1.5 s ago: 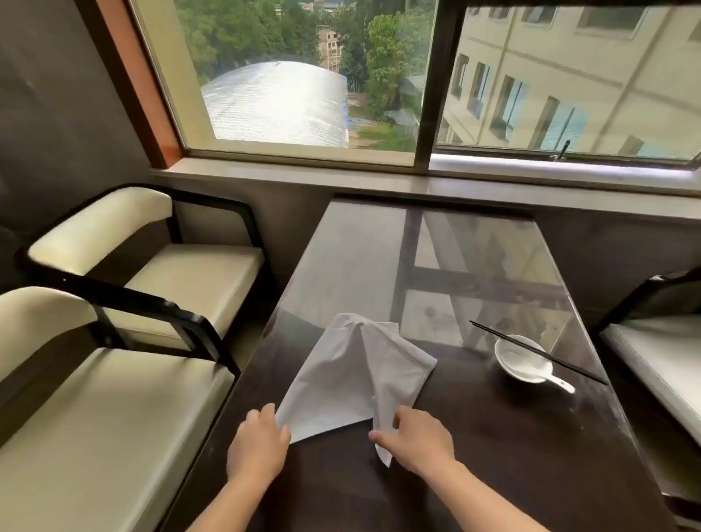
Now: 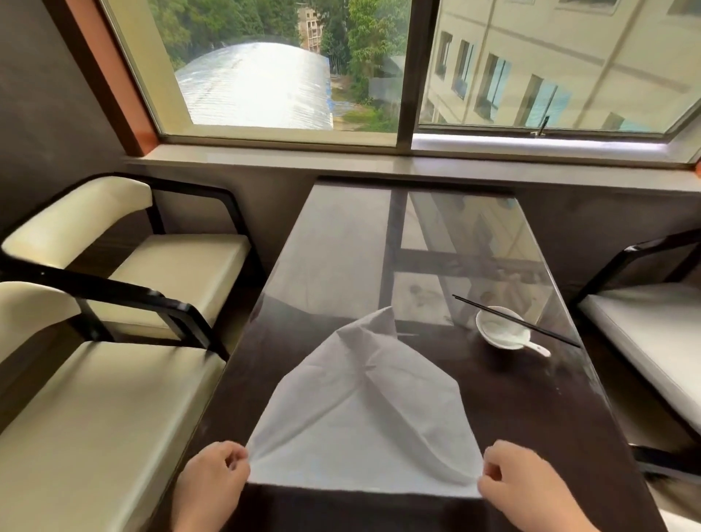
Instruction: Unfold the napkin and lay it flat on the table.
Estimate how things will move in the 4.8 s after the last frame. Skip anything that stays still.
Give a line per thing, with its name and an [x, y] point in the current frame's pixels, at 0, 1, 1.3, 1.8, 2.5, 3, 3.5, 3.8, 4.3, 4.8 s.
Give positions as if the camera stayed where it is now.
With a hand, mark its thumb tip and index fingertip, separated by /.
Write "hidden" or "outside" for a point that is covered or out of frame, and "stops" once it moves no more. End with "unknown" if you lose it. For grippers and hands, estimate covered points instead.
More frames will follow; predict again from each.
white cloth napkin: [366, 415] [364, 423] [370, 410] [364, 389] [372, 398] [378, 393] [376, 388] [377, 389] [359, 409] [359, 412]
left hand: [243, 465]/[251, 461] [303, 367]/[297, 379] [294, 350]/[298, 354] [272, 356]/[271, 362] [280, 359]/[276, 351] [325, 310]/[320, 311] [302, 329]/[298, 312] [292, 405]/[289, 387] [251, 438]/[250, 428] [259, 525]/[263, 504]
right hand: [481, 482]/[495, 486] [417, 381]/[426, 388] [436, 345]/[434, 344] [428, 381]/[429, 368] [475, 439]/[469, 445] [448, 465]/[441, 431] [450, 459]/[442, 427] [422, 432]/[424, 396] [421, 443]/[422, 407] [450, 508]/[436, 481]

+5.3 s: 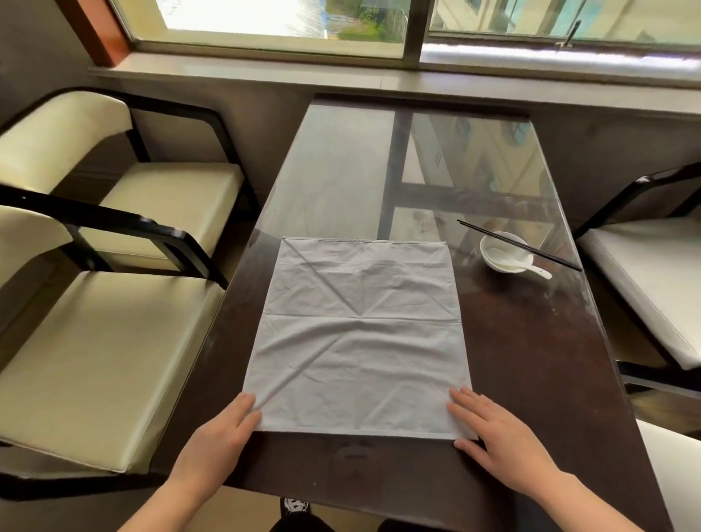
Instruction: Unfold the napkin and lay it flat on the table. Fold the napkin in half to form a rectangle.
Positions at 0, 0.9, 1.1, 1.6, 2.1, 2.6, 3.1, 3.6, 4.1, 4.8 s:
white cloth napkin: [360, 331] [361, 329] [359, 326] [359, 354] [355, 339] [353, 321] stops
left hand: [232, 433]/[250, 424] [237, 390]/[242, 386] [235, 381]/[236, 376] [227, 367]/[229, 362] [243, 309]/[244, 309] [262, 274]/[261, 275] [269, 270]/[268, 271] [268, 271]/[268, 275] [268, 296]/[257, 289] [247, 353]/[246, 345]
right hand: [460, 448]/[452, 407] [475, 425]/[467, 412] [477, 401]/[467, 397] [484, 374]/[474, 373] [459, 299]/[451, 297] [437, 271]/[434, 267] [440, 273]/[437, 272] [439, 272]/[439, 275] [445, 294]/[452, 286] [458, 360]/[463, 352]

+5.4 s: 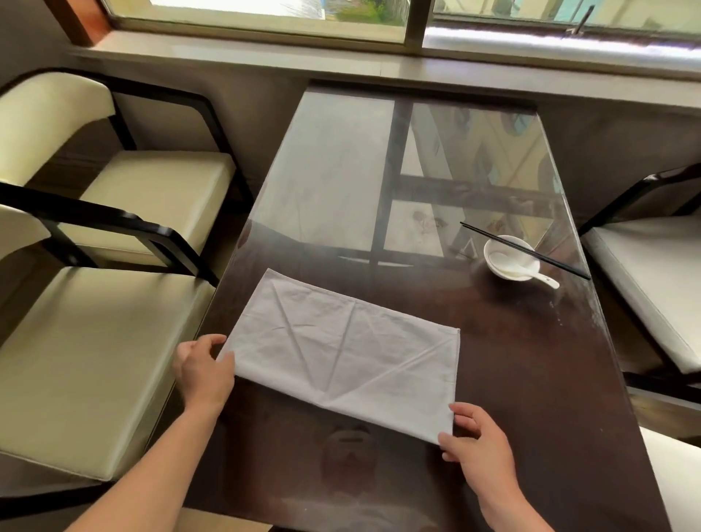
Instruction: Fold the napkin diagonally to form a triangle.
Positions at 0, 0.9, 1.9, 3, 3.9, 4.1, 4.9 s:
white cloth napkin: [344, 352] [354, 372] [342, 361] [335, 358] [341, 358] stops
left hand: [227, 356]/[225, 342] [336, 440]/[346, 437] [327, 448]/[318, 401] [329, 462]/[321, 419] [339, 466]/[327, 427] [342, 453]/[325, 432] [336, 464]/[324, 433]
right hand: [441, 443]/[444, 414] [448, 477]/[447, 470] [393, 328]/[394, 333] [382, 325]/[389, 333] [440, 363]/[435, 356] [473, 377]/[473, 369] [469, 375]/[480, 373]

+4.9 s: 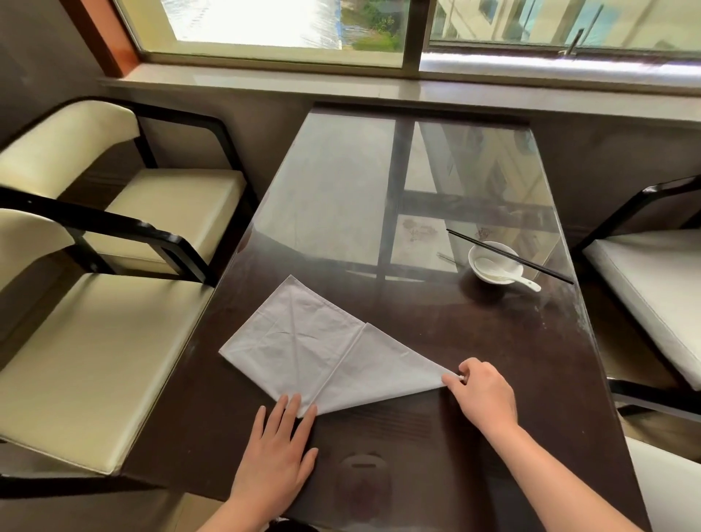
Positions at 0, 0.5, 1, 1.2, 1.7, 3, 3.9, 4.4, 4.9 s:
white cloth napkin: [326, 355] [324, 353] [315, 354] [314, 354] [313, 348] [321, 348] [325, 356] [325, 357] [322, 347]
left hand: [313, 453]/[305, 425] [309, 442]/[306, 415] [320, 462]/[321, 422] [313, 461]/[317, 422] [344, 443]/[340, 404] [250, 339]/[247, 345] [243, 381]/[240, 368] [247, 423]/[247, 384] [246, 426]/[248, 382]
right hand: [449, 373]/[460, 372] [451, 372]/[454, 376] [436, 337]/[449, 329] [433, 343]/[441, 337] [412, 279]/[411, 271] [376, 295]/[383, 284] [336, 450]/[337, 436] [327, 451]/[332, 457] [316, 402]/[313, 399]

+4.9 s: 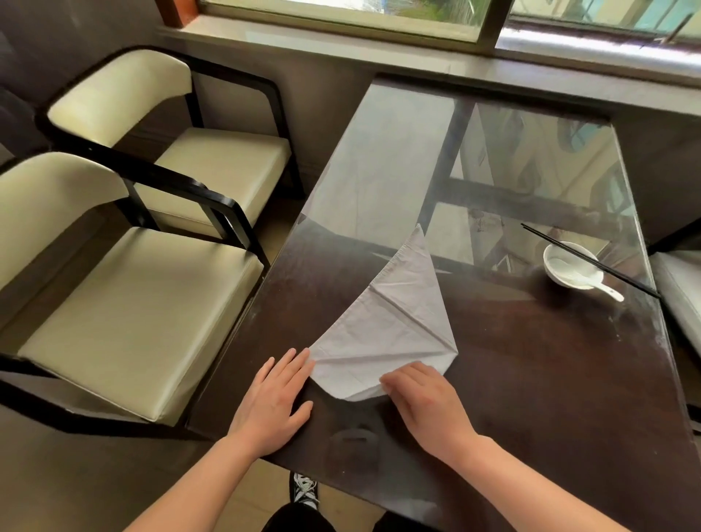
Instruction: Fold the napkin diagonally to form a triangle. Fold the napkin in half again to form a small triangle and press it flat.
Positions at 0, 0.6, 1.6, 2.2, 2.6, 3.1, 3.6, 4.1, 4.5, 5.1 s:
white cloth napkin: [394, 331] [388, 319] [380, 321] [382, 318] [394, 310] [395, 310] [395, 312] [395, 312] [395, 319] [384, 339]
left hand: [310, 399]/[312, 356] [319, 362]/[311, 345] [313, 357]/[314, 360] [311, 364]/[310, 365] [323, 349]/[313, 347] [320, 347]/[311, 340] [316, 351]/[301, 346] [309, 356]/[306, 352] [302, 352]/[305, 350] [278, 335]/[274, 330]
right hand: [390, 387]/[387, 383] [383, 285]/[382, 291] [373, 286]/[370, 288] [375, 293]/[374, 292] [434, 341]/[429, 333] [446, 370]/[438, 352] [457, 384]/[449, 360] [452, 383]/[448, 362] [448, 390]/[445, 369] [399, 429]/[409, 414]

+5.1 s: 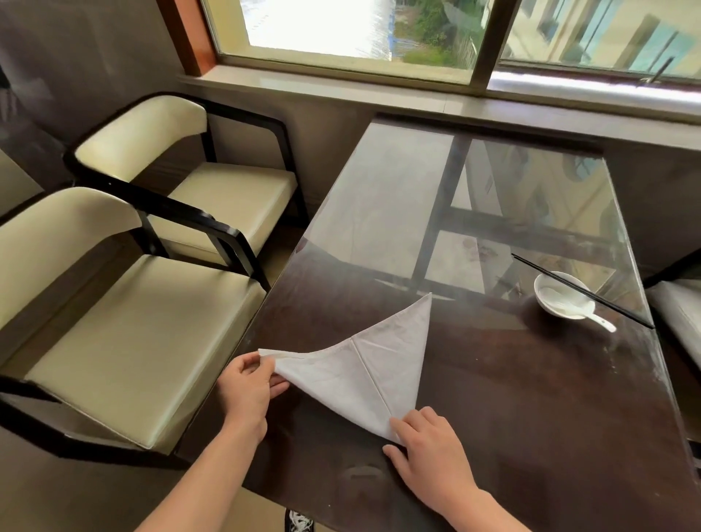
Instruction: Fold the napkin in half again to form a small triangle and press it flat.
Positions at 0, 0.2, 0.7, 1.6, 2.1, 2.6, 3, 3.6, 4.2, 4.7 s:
white cloth napkin: [372, 367] [374, 365] [389, 356] [404, 341] [407, 354] [407, 359] [405, 354] [398, 344] [414, 352] [411, 353]
left hand: [269, 361]/[265, 356] [278, 348]/[272, 337] [327, 309]/[322, 301] [425, 282]/[422, 281] [436, 296]/[432, 293] [439, 297]/[429, 291] [379, 342]/[384, 328] [378, 427]/[386, 415] [340, 378]/[351, 384] [374, 432]/[360, 384]
right hand: [386, 461]/[396, 445] [373, 468]/[395, 448] [395, 447]/[400, 446] [399, 412]/[410, 395] [393, 454]/[414, 439] [391, 449]/[411, 439] [434, 339]/[437, 339] [446, 319]/[451, 318] [476, 371]/[486, 373] [482, 370]/[476, 366]

